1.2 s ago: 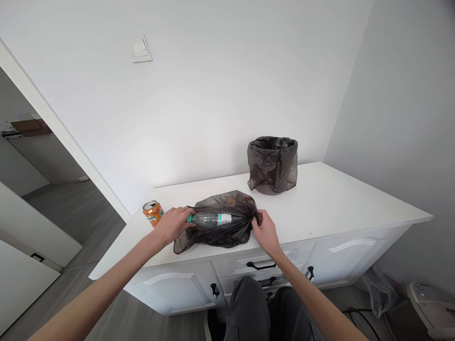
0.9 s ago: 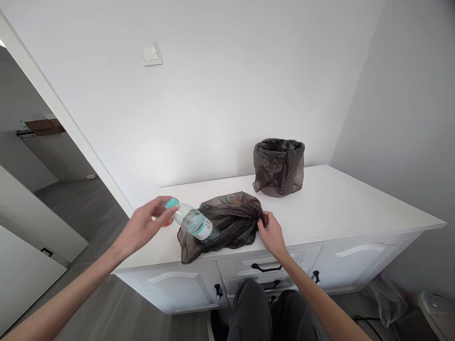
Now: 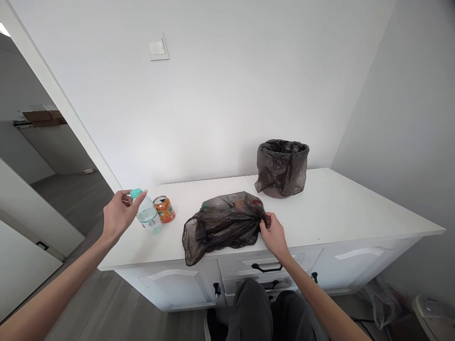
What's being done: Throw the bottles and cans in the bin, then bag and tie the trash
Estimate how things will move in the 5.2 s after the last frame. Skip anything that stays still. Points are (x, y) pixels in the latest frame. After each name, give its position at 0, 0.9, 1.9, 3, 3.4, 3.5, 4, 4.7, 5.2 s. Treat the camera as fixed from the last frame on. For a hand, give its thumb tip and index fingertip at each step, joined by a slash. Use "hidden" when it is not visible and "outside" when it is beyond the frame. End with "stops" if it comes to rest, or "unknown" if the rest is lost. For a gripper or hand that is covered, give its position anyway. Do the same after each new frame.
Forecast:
clear plastic bottle with teal cap: hidden hidden hidden hidden hidden hidden hidden (174, 183) (178, 193)
orange soda can: (244, 204) (244, 204) (199, 217) (175, 215) (169, 215) stops
left hand: (145, 195)/(135, 196) (230, 229)/(235, 223) (186, 231)/(180, 212) (193, 216)/(192, 214) (223, 223)/(225, 216) (218, 217)/(219, 216) (216, 214)/(211, 216) (168, 163)/(161, 167) (181, 177)/(171, 179)

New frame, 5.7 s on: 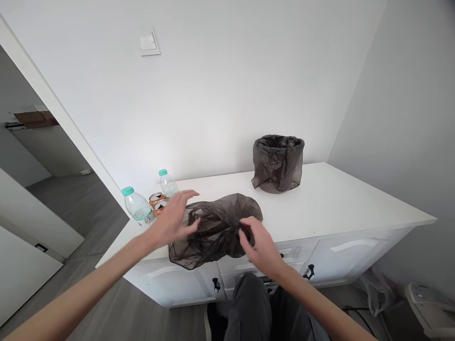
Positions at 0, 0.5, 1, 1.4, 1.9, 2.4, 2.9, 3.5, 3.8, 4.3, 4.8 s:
dark translucent plastic bag: (215, 229) (221, 238) (219, 252) (240, 244) (252, 214) (251, 231) (245, 242) (250, 239) (239, 238) (242, 250) (230, 230)
left hand: (199, 218)/(199, 197) (197, 227)/(197, 230) (192, 215)/(186, 208) (211, 208)/(210, 191) (208, 197)/(196, 193) (221, 231)/(209, 231) (190, 260)/(174, 244) (194, 274)/(226, 257) (187, 245)/(205, 243) (197, 289)/(209, 290) (199, 268)/(203, 271)
right hand: (243, 234)/(238, 225) (265, 213)/(264, 209) (256, 228)/(252, 219) (272, 216)/(270, 214) (288, 219)/(292, 220) (285, 220)/(285, 223) (299, 220)/(297, 220) (298, 266)/(284, 233) (279, 262)/(271, 228) (293, 253)/(272, 226) (273, 229)/(253, 210)

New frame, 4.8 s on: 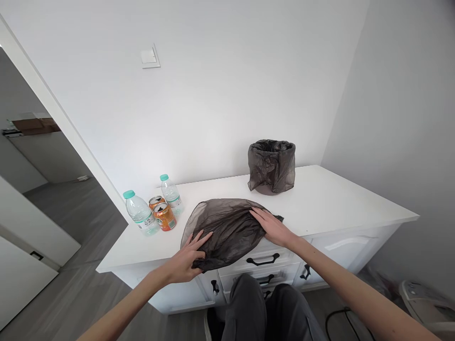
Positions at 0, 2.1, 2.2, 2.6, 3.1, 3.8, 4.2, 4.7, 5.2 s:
dark translucent plastic bag: (227, 231) (232, 242) (231, 243) (231, 243) (226, 235) (223, 228) (225, 227) (257, 223) (301, 207)
right hand: (268, 229)/(249, 211) (217, 211)/(218, 217) (216, 213)/(218, 218) (217, 209)/(227, 208) (240, 243)/(234, 238) (225, 230)/(224, 218) (236, 225)/(239, 219) (269, 223)/(268, 212) (301, 199)/(304, 191)

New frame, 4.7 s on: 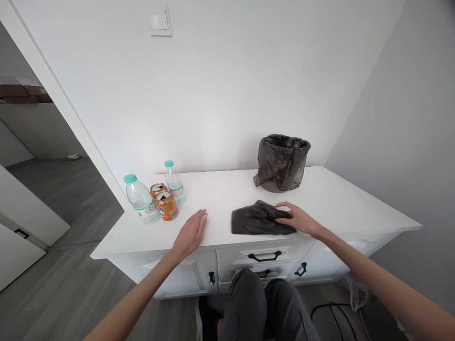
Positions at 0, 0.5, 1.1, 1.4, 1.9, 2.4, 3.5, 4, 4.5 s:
clear plastic bottle with teal cap: (141, 199) (141, 199) (141, 199) (141, 199) (141, 199) (141, 199) (141, 199) (137, 205) (180, 111)
dark translucent plastic bag: (262, 219) (306, 206) (318, 209) (318, 209) (313, 208) stops
small mauve trash bin: (282, 164) (282, 164) (282, 164) (282, 164) (281, 166) (266, 170) (239, 192) stops
dark plastic bin liner: (282, 159) (282, 159) (282, 159) (282, 159) (279, 161) (266, 166) (240, 177) stops
left hand: (206, 220)/(209, 214) (211, 218)/(212, 213) (210, 219)/(212, 215) (209, 221)/(211, 217) (204, 224)/(207, 219) (201, 224)/(205, 221) (193, 223)/(199, 218) (129, 183)/(126, 180) (149, 55)/outside
right hand: (278, 220)/(276, 209) (309, 198)/(312, 190) (296, 207)/(298, 200) (297, 200)/(298, 192) (281, 154)/(282, 143) (270, 158)/(273, 155) (262, 207)/(262, 212) stops

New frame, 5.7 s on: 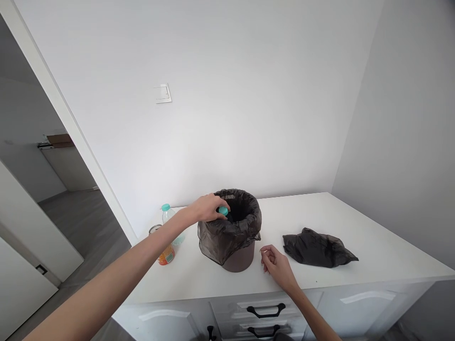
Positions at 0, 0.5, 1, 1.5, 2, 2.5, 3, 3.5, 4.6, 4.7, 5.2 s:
clear plastic bottle with teal cap: (171, 221) (171, 221) (171, 230) (179, 191) (223, 214) (213, 218) stops
orange soda can: (156, 231) (156, 231) (156, 231) (156, 231) (156, 231) (156, 231) (156, 231) (156, 231) (156, 231) (156, 231) (167, 207)
left hand: (228, 218)/(231, 212) (206, 201)/(210, 198) (168, 212)/(168, 205) (160, 191)/(158, 177) (226, 213)/(229, 207) (179, 205)/(179, 204) (172, 242)/(172, 226) (173, 254)/(178, 241) (180, 203)/(180, 196) (174, 215)/(170, 209) (157, 203)/(155, 195)

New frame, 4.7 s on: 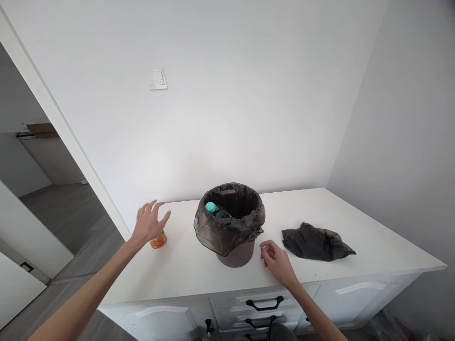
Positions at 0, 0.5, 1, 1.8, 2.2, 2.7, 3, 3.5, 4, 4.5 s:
orange soda can: (158, 239) (163, 202) (238, 199) (222, 220) (222, 220) (222, 220) (222, 220) (222, 220) hidden hidden
dark plastic bin liner: (230, 217) (230, 217) (230, 217) (230, 217) (230, 219) (227, 214) (227, 209) (228, 201) (232, 199) (231, 197)
left hand: (170, 211)/(166, 205) (153, 198)/(150, 189) (247, 200)/(243, 178) (175, 257)/(174, 246) (191, 222)/(201, 228) (195, 206)/(197, 217) (191, 206)/(184, 209) (179, 195)/(173, 187) (198, 185)/(195, 172) (193, 188)/(187, 177)
right hand: (261, 247)/(260, 249) (259, 248)/(259, 250) (261, 247)/(261, 249) (261, 227)/(260, 232) (249, 199)/(253, 202) (248, 199)/(252, 197) (254, 184)/(257, 172) (271, 171)/(278, 161) (259, 162)/(267, 151) (263, 160)/(268, 149)

